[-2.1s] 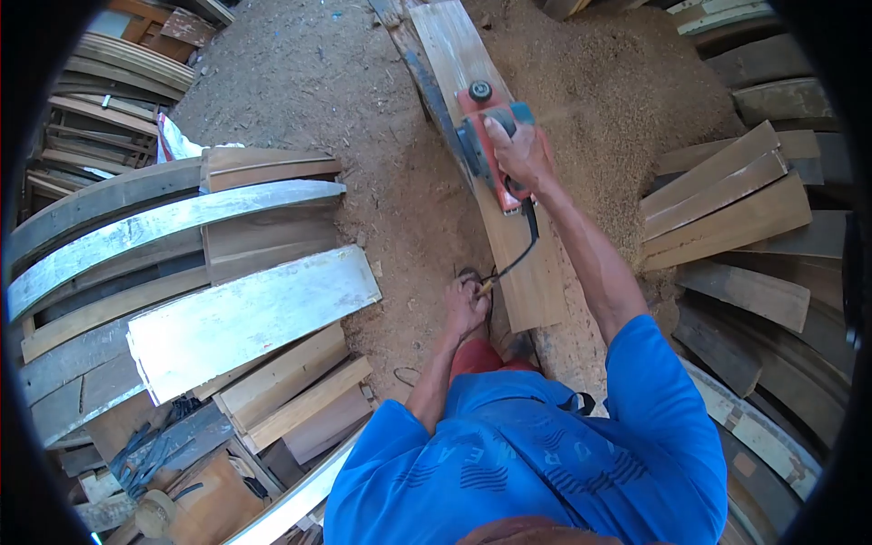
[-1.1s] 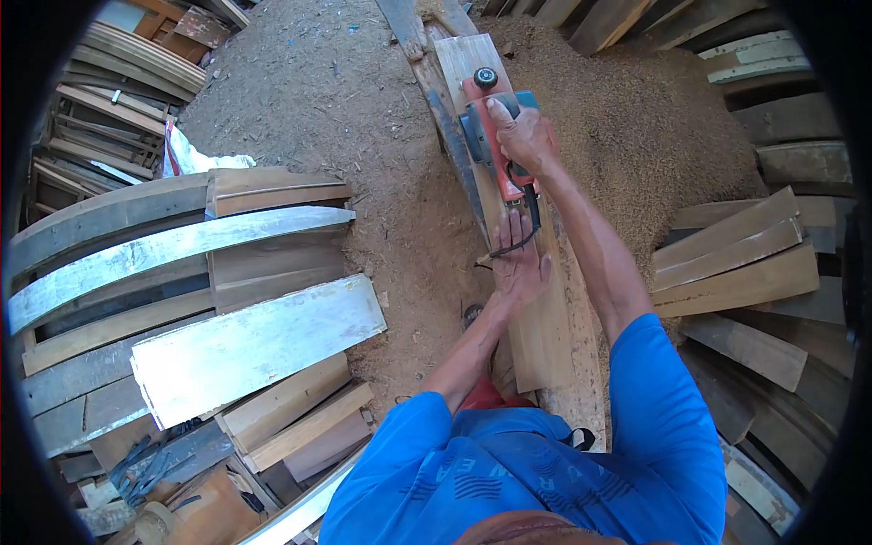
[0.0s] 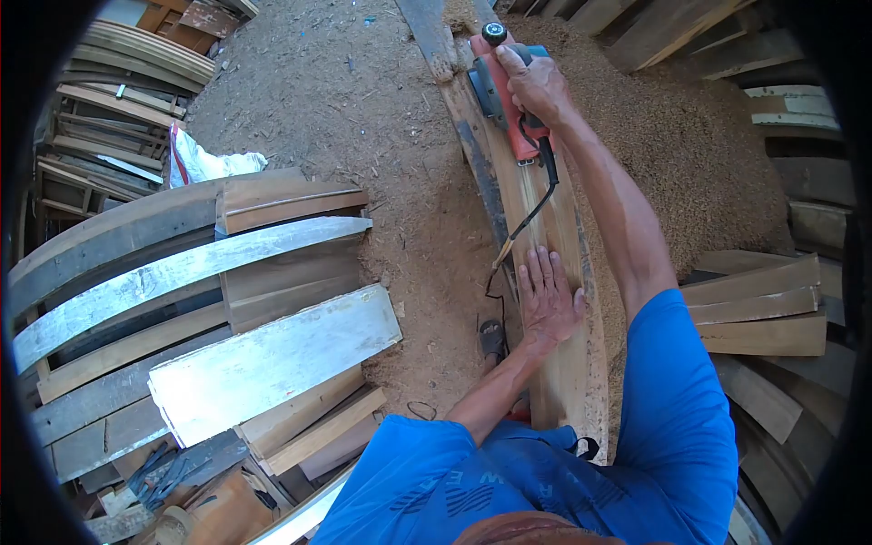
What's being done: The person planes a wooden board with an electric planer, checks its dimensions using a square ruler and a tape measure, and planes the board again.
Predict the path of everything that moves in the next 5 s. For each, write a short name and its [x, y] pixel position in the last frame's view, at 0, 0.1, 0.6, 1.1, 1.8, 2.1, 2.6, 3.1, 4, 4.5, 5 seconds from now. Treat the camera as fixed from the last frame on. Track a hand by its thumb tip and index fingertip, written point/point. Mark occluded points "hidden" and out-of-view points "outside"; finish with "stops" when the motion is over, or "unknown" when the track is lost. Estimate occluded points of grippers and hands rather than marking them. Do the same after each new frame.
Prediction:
red and teal electric planer: [511, 90] [507, 81] [571, 104] [645, 366] [590, 467] [586, 478] [582, 475] [559, 479] [549, 452] [548, 437] [547, 411]
light wooden board: [531, 214] [530, 207] [536, 213] [562, 311] [550, 392] [545, 312] [546, 245] [539, 210] stops
right hand: [495, 49]/[515, 86] [492, 41]/[511, 76] [590, 65]/[581, 86] [659, 358]/[648, 362] [596, 467]/[594, 459] [592, 479]/[592, 468] [587, 478]/[583, 470] [562, 486]/[558, 480] [545, 466]/[549, 450] [542, 450]/[547, 429] [540, 425]/[550, 397]

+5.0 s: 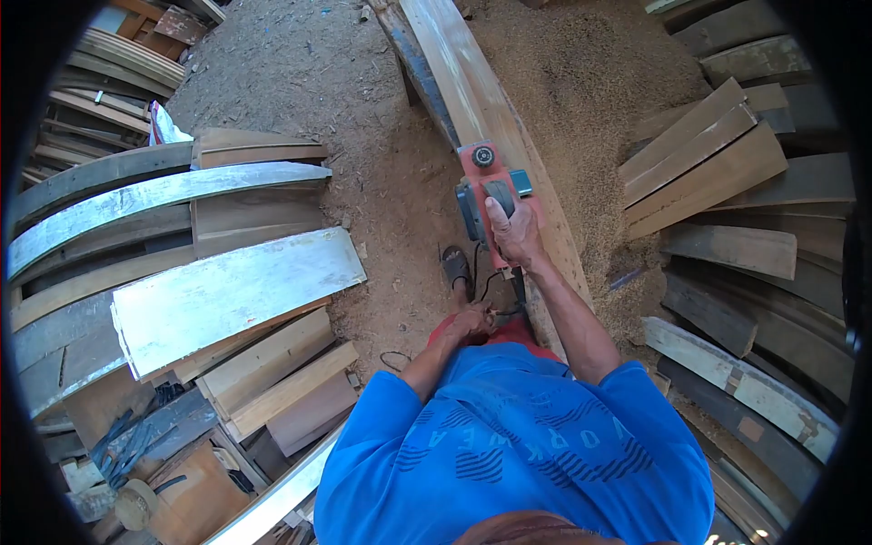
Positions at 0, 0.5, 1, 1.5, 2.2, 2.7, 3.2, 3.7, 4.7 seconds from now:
red and teal electric planer: [495, 200] [482, 167] [468, 129] [455, 93] [438, 52] [425, 28] [410, 4] [481, 33] [588, 297]
light wooden board: [473, 109] [473, 109] [473, 109] [477, 125] [488, 146] [485, 128] [485, 116] [480, 116] [472, 124]
left hand: [491, 318]/[493, 307] [486, 297]/[485, 287] [472, 263]/[470, 258] [518, 240]/[519, 217] [516, 145]/[490, 112] [514, 139]/[491, 112] [513, 135]/[489, 109] [516, 137]/[489, 107] [515, 244]/[496, 237]
right hand: [487, 202]/[497, 198] [472, 159]/[482, 156] [456, 110]/[464, 126] [437, 67]/[451, 92] [418, 21]/[436, 43] outside/[422, 15] outside outside/[476, 5] [600, 299]/[598, 294]

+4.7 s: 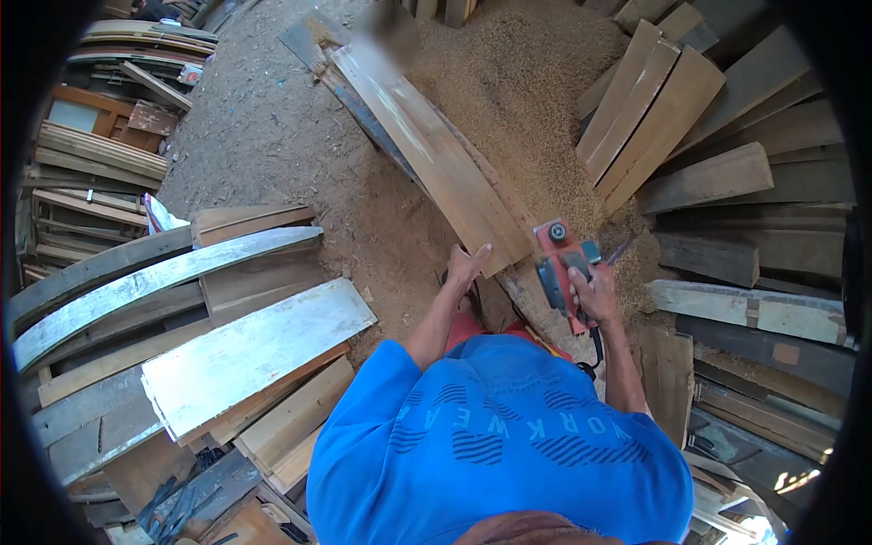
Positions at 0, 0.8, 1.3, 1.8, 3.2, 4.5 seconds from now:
red and teal electric planer: [568, 275] [541, 285] stops
light wooden board: [431, 153] [416, 150] [418, 147] [425, 170] [378, 232] [341, 222]
metal try square with black handle: hidden hidden hidden [622, 372] [557, 164] [364, 191]
left hand: [487, 247]/[470, 246] [421, 279]/[405, 259] [421, 272]/[406, 266] [415, 269]/[407, 262] [401, 335]/[414, 309] [426, 358]/[409, 318]
right hand: [569, 270]/[569, 268] [544, 290]/[547, 300] [542, 294]/[546, 291] [632, 363]/[642, 372] [593, 201]/[587, 201] [407, 196]/[405, 187]

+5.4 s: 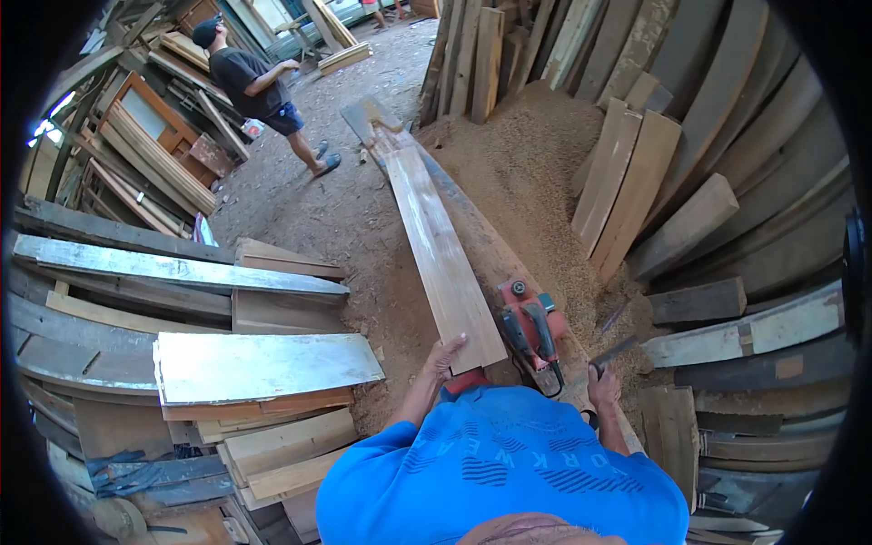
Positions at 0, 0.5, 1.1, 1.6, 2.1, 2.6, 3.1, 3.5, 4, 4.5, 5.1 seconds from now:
light wooden board: [436, 252] [434, 248] [434, 236] [433, 235] [435, 238] [435, 238] [435, 238] [435, 238] [435, 238] [435, 238] [437, 231]
metal try square with black handle: [609, 356] [609, 384] [610, 390] [616, 387] stops
yellow and black tape measure: hidden hidden hidden [665, 541] [665, 541] outside outside [600, 395] [513, 369] [558, 333] [534, 285]
left hand: [464, 337]/[467, 332] [463, 336]/[455, 334] [460, 306]/[465, 314] [454, 318]/[453, 327] [497, 394]/[488, 393] [516, 442]/[505, 436] [531, 446]/[521, 444] [539, 396]/[541, 398] [504, 359]/[503, 361] [437, 302]/[437, 305] [442, 294]/[438, 311]
right hand: [591, 367]/[600, 371] [577, 397]/[589, 399] [586, 419]/[599, 426] [572, 481]/[572, 488] outside [667, 544]/outside outside/[659, 540] [597, 417]/[596, 403] [505, 377]/[506, 354] [552, 346]/[551, 332] [530, 294]/[532, 286]

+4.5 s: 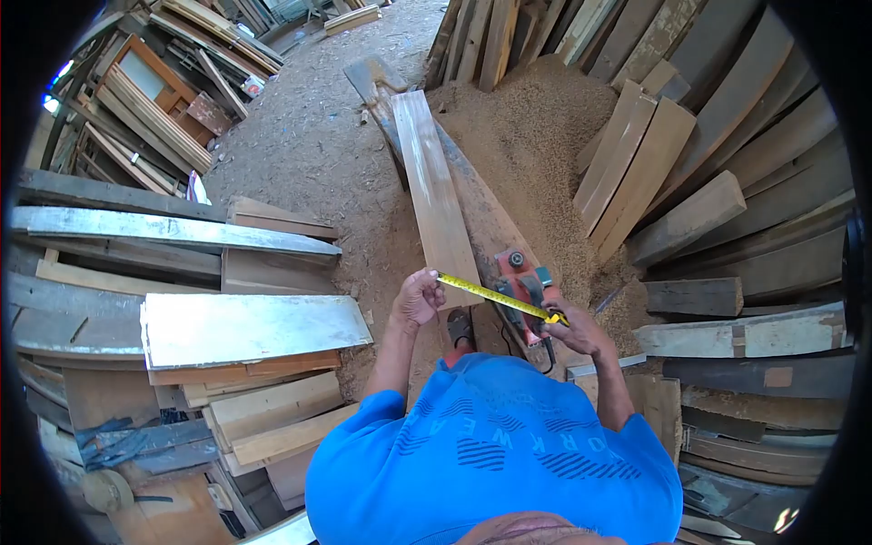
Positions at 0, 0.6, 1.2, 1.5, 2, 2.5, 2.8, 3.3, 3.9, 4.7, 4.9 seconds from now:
light wooden board: [435, 193] [435, 192] [398, 210] [409, 227] [405, 228] [405, 226] [403, 225] [412, 234] [427, 232] [427, 221] [426, 220]
yellow and black tape measure: [555, 316] [540, 270] [544, 229] [512, 212] [513, 212] [512, 215] [519, 218] [576, 330] [571, 352] stops
left hand: [437, 273]/[436, 276] [437, 258]/[431, 274] [395, 271]/[417, 280] [397, 289]/[428, 302] [392, 293]/[422, 308] [406, 301]/[425, 307] [400, 296]/[424, 302] [410, 311]/[406, 306] [429, 318]/[425, 316] [426, 315]/[423, 315] [423, 313]/[420, 312]
right hand: [548, 328]/[547, 313] [530, 274]/[533, 265] [533, 235]/[533, 223] [505, 218]/[506, 208] [507, 219]/[506, 207] [508, 223]/[507, 211] [514, 224]/[512, 212] [566, 332]/[578, 319] [529, 253]/[538, 252] [441, 263]/[452, 275] [451, 263]/[456, 270]

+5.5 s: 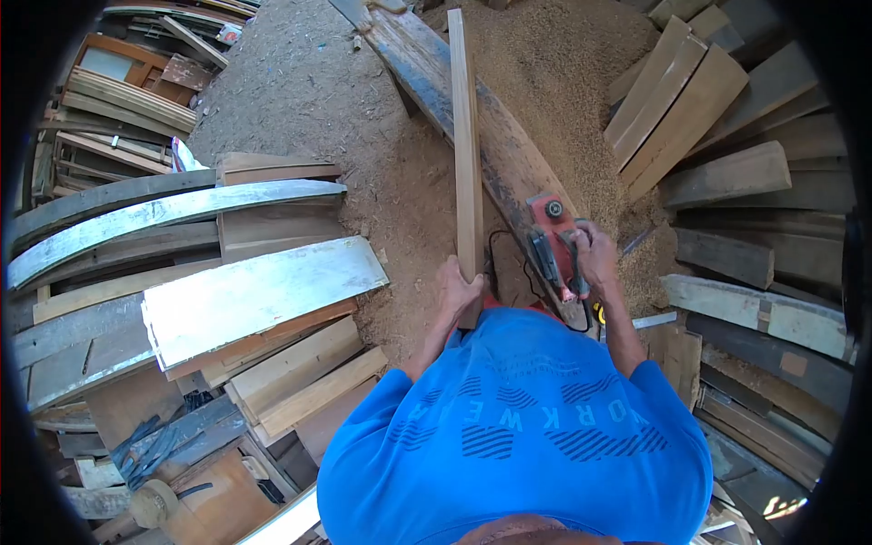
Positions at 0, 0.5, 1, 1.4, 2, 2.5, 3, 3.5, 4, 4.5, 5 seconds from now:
light wooden board: [466, 161] [475, 168] [468, 166] [455, 188] [468, 204] [474, 197] [469, 219] [489, 200] [487, 204] [465, 220] [448, 172]
metal try square with black handle: [650, 322] [645, 322] [637, 327] [625, 331] [440, 179] [423, 179] [477, 111] [635, 281] [642, 325] [646, 290] [638, 318]
left hand: [479, 276]/[460, 267] [489, 274]/[468, 265] [485, 276]/[499, 271] [450, 278]/[491, 253] [472, 310]/[496, 291] [481, 301]/[499, 281] [437, 293]/[498, 252] [387, 247]/[512, 166] [393, 255]/[519, 167] [374, 266]/[483, 187] [445, 293]/[458, 265]
right hand: [580, 233]/[577, 227] [599, 332]/[621, 323] [598, 341]/[616, 334] [636, 316]/[642, 320] [517, 192]/[512, 182] [492, 186]/[488, 175] [539, 161]/[535, 151] [651, 271]/[651, 274] [619, 334]/[626, 335] [625, 311]/[629, 309] [611, 338]/[613, 336]

